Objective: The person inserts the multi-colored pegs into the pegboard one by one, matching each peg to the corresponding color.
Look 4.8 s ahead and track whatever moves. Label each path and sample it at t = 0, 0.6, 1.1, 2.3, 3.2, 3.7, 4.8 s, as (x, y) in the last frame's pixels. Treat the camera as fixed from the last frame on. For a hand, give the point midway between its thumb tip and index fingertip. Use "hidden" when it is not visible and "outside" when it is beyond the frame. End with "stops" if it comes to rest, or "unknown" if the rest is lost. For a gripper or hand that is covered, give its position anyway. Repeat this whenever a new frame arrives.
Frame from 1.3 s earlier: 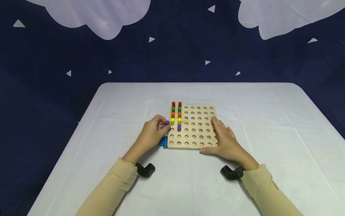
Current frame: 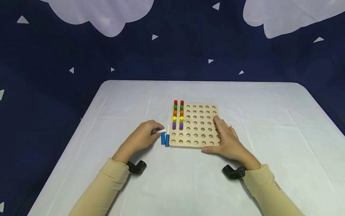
white peg: (161, 131) (160, 130) (171, 128) (174, 131) stops
white peg: (168, 129) (168, 129) hidden hidden (167, 128) (166, 131) (178, 127)
left hand: (162, 132) (163, 131) (171, 131) (174, 134) (169, 129) (168, 133) (180, 128)

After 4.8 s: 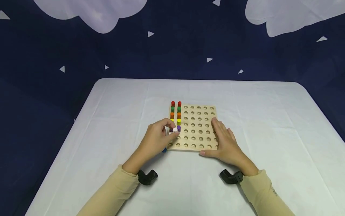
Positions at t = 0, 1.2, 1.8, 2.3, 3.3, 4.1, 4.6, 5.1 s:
blue peg: hidden hidden hidden (155, 138) (176, 141) stops
blue peg: (164, 151) (164, 151) (164, 151) (164, 151) hidden (164, 142) (164, 144) (165, 141)
left hand: (177, 132) (179, 136) (158, 134) (158, 138) (179, 143) (166, 142) (167, 146) (167, 142)

